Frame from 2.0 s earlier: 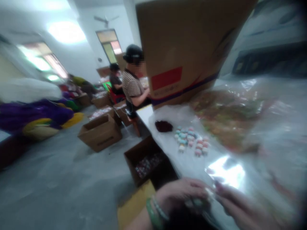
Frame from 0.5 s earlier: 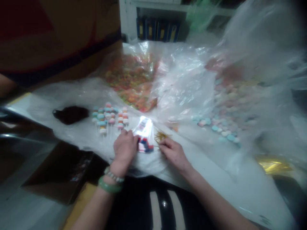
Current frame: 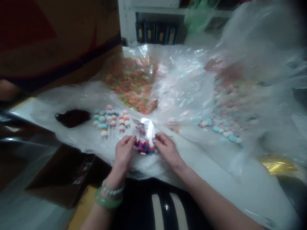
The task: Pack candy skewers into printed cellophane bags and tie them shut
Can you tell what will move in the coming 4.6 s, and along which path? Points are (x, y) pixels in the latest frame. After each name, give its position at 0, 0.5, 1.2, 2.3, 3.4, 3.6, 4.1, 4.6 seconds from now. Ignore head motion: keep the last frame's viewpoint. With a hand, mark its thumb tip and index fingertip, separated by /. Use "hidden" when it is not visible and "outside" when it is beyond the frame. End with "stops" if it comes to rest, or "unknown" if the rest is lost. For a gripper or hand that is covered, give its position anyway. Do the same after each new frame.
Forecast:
printed cellophane bag: (144, 136) (132, 148) (107, 146) (122, 147) (100, 143) (99, 144) (102, 146) (102, 147)
white and orange candy skewer: (127, 119) (127, 119) (126, 120) (131, 142) (132, 155) (132, 156) (131, 156) (129, 157)
left hand: (136, 136)/(135, 144) (138, 146)/(138, 148) (113, 144)/(112, 142) (132, 142)/(132, 141) (101, 143)/(102, 142) (102, 142)/(103, 143) (106, 145)/(105, 145) (106, 146)/(106, 145)
right hand: (153, 141)/(152, 140) (140, 145)/(135, 145) (128, 128)/(129, 129) (135, 156)/(137, 157) (152, 163)/(145, 169) (152, 163)/(146, 168) (149, 163)/(144, 168) (148, 165)/(141, 169)

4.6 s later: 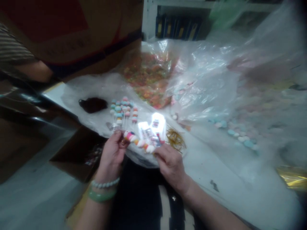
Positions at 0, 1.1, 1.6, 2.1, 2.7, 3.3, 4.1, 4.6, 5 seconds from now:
printed cellophane bag: (119, 131) (127, 132) (132, 130) (131, 132) (130, 130) (136, 130) (135, 135) (135, 137) (136, 138)
white and orange candy skewer: (142, 144) (147, 144) (147, 143) (146, 143) (144, 143) (149, 142) stops
left hand: (121, 132)/(122, 131) (135, 132)/(131, 131) (139, 132)/(138, 136) (138, 134)/(140, 131) (137, 130)/(140, 131) (145, 131)/(149, 134) (139, 130)/(141, 133) (138, 133)/(142, 135) (140, 135)/(144, 136)
right hand: (160, 154)/(153, 157) (159, 151)/(155, 154) (159, 151)/(154, 153) (155, 153)/(154, 154) (154, 157)/(157, 156) (154, 152)/(154, 153) (155, 153)/(154, 155) (158, 150)/(154, 152) (156, 149)/(153, 153)

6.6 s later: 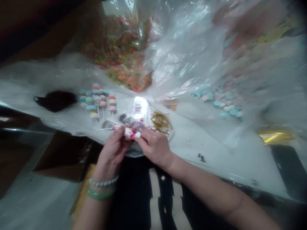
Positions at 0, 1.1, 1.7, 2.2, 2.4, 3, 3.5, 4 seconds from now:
printed cellophane bag: (118, 129) (112, 127) (109, 129) (103, 138) (94, 139) (110, 133) (117, 128) (118, 124)
white and orange candy skewer: (131, 134) (124, 133) (121, 134) (116, 143) (114, 146) (120, 140) (122, 133) (122, 128)
left hand: (125, 124)/(128, 127) (115, 122)/(119, 125) (107, 123)/(114, 125) (106, 131)/(114, 138) (97, 130)/(106, 131) (106, 128)/(115, 130) (115, 121)/(124, 123) (122, 120)/(126, 123)
right hand: (139, 138)/(141, 142) (137, 141)/(137, 143) (138, 140)/(136, 143) (139, 153)/(135, 154) (138, 154)/(136, 159) (139, 149)/(136, 151) (138, 146)/(135, 145) (140, 139)/(135, 137)

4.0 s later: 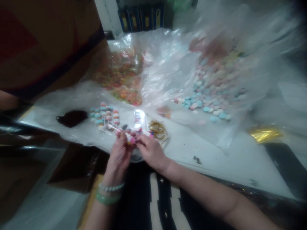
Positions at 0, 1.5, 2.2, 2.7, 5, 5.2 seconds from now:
printed cellophane bag: (121, 133) (126, 132) (140, 131) (141, 130) (114, 138) (105, 151)
white and orange candy skewer: (124, 136) (126, 133) (139, 131) (141, 131) (114, 139) (105, 152)
left hand: (124, 129)/(127, 132) (138, 143)/(139, 149) (138, 141)/(137, 146) (142, 141)/(142, 145) (113, 144)/(118, 140) (97, 147)/(114, 140)
right hand: (139, 145)/(135, 143) (138, 142)/(139, 137) (165, 140)/(163, 144) (164, 140)/(162, 143) unknown

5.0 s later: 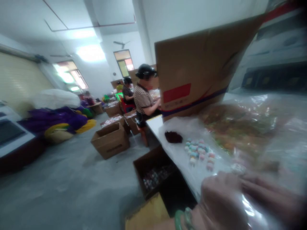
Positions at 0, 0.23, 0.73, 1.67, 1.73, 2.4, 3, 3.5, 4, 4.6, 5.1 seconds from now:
printed cellophane bag: (237, 185) (216, 187) (192, 199) hidden hidden hidden hidden hidden hidden hidden hidden
white and orange candy skewer: (236, 187) (215, 188) (191, 198) hidden hidden hidden hidden hidden hidden hidden hidden
pastel striped candy skewer: (211, 162) (211, 162) (211, 162) (211, 162) (211, 162) (211, 162) (210, 160) (213, 170) (223, 193) (225, 198) (222, 199)
light blue marshmallow: hidden hidden hidden hidden hidden (204, 165) (187, 174) (188, 167) (208, 173) (215, 180) (215, 184)
left hand: (234, 191)/(240, 192) (216, 179)/(224, 183) (194, 204)/(191, 199) (217, 175)/(219, 178) (214, 173)/(216, 176) (209, 164)/(204, 160) (190, 173)/(191, 172) (188, 168)/(190, 167) (207, 173)/(210, 170) (218, 179)/(213, 175) (215, 183)/(211, 178)

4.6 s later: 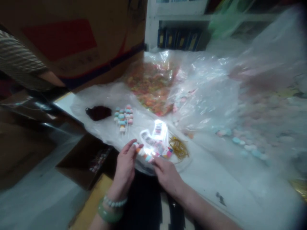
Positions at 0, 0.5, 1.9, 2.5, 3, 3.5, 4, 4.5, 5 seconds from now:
pastel striped candy skewer: (145, 153) (145, 154) (171, 133) (165, 132) (167, 133) (170, 135) (162, 136) (163, 135) (169, 133)
light blue marshmallow: (136, 145) (138, 147) (166, 125) (160, 123) (163, 124) (167, 125) (159, 128) (160, 126) (168, 124)
right hand: (156, 166)/(149, 166) (153, 163)/(149, 167) (172, 145)/(172, 147) (165, 146)/(163, 147) unknown

